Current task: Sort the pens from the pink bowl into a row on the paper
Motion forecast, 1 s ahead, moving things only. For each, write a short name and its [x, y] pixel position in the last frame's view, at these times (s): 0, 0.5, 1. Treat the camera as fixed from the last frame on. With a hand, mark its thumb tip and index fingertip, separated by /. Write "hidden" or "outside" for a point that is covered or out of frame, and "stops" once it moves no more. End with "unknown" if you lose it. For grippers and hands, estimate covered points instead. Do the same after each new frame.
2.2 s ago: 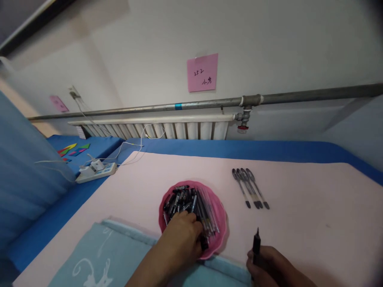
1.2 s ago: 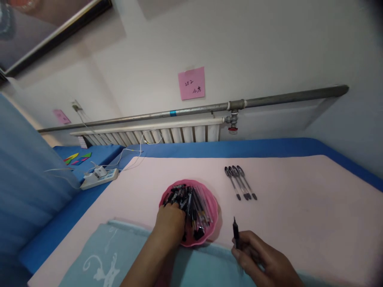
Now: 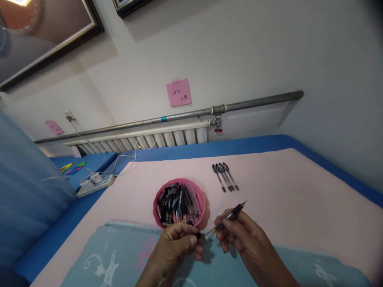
left hand: [199, 236]/[198, 233] [201, 236]/[200, 235] [196, 219]/[205, 242]

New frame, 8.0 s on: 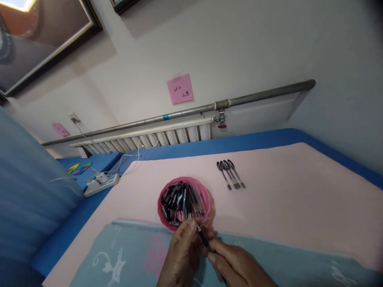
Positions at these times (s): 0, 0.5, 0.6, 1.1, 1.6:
black gel pen: [208, 248] [209, 254] [211, 255] [196, 252] [207, 225]
left hand: [196, 220]/[202, 225] [202, 227]/[201, 235] [201, 228]/[200, 232] [184, 222]/[185, 224] [168, 227]/[171, 227]
right hand: [205, 250]/[207, 267] [207, 251]/[215, 271] [207, 252]/[216, 273] [213, 261]/[206, 258] [211, 246]/[214, 246]

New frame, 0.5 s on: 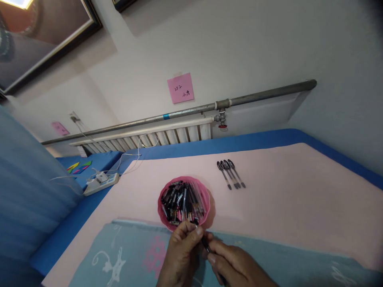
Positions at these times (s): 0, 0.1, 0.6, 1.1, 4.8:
black gel pen: [209, 254] [211, 255] [197, 251] [207, 224] [255, 167]
left hand: [203, 226]/[202, 234] [202, 227]/[201, 232] [184, 222]/[185, 223] [168, 226]/[171, 226] unknown
right hand: [207, 251]/[215, 270] [208, 251]/[217, 272] [213, 260]/[207, 258] [211, 245]/[215, 246] [258, 178]/[254, 180]

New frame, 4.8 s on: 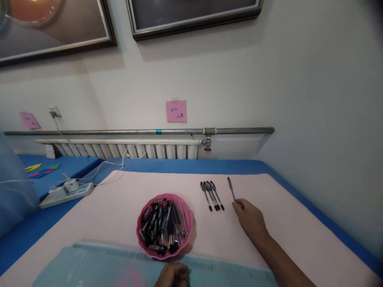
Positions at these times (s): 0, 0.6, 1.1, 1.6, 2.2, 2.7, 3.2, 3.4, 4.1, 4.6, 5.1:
black gel pen: [232, 191] [219, 193] [221, 196] stops
clear pen barrel: hidden hidden hidden [170, 221] [200, 234] [202, 232] [201, 232] [201, 232] [203, 258] [189, 254] [188, 257]
thin ink refill: hidden hidden hidden hidden hidden hidden hidden hidden [163, 209] [173, 229] [174, 236]
right hand: [234, 200]/[231, 202] [223, 200]/[219, 201] [203, 227]/[199, 231] [203, 227]/[200, 232] [200, 225]/[199, 238] [201, 226]/[202, 237] [201, 228]/[202, 237] [201, 228]/[203, 237] [198, 236]/[198, 248] [188, 254]/[192, 267] [187, 258]/[192, 272]

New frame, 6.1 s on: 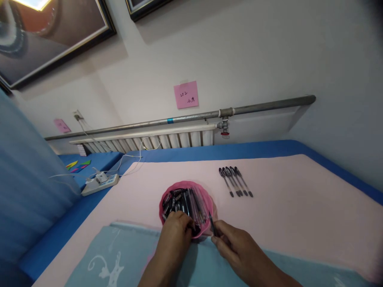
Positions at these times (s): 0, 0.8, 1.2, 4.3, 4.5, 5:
clear pen barrel: [215, 232] [205, 248] [204, 247] [220, 236] [229, 228] [227, 237]
thin ink refill: [211, 221] [194, 233] [194, 229] hidden hidden hidden
small black pen end cap: hidden hidden hidden hidden [192, 241] [202, 261]
left hand: [187, 229]/[196, 229] [183, 212]/[181, 210] [190, 218]/[188, 216] [180, 236]/[190, 240] [189, 243]/[194, 243] [201, 270]/[205, 266]
right hand: [213, 236]/[216, 241] [205, 257]/[207, 263] [205, 256]/[205, 260] [215, 238]/[217, 245] [220, 225]/[219, 229] [221, 235]/[218, 238]

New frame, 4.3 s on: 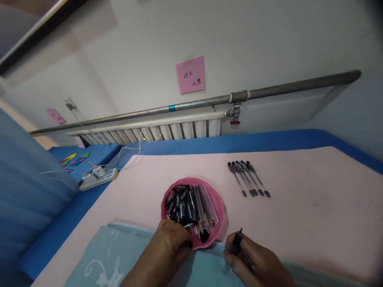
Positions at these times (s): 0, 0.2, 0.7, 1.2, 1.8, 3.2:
clear pen barrel: [234, 248] [248, 245] [250, 262] [247, 261] [245, 260] [243, 250]
small black pen end cap: hidden [200, 254] [214, 282] outside [215, 280] [216, 264]
left hand: [185, 244]/[197, 250] [196, 257]/[203, 257] outside outside outside/[211, 280] [213, 262]/[214, 269]
right hand: [227, 251]/[230, 259] [237, 240]/[234, 242] [241, 261]/[236, 262] unknown

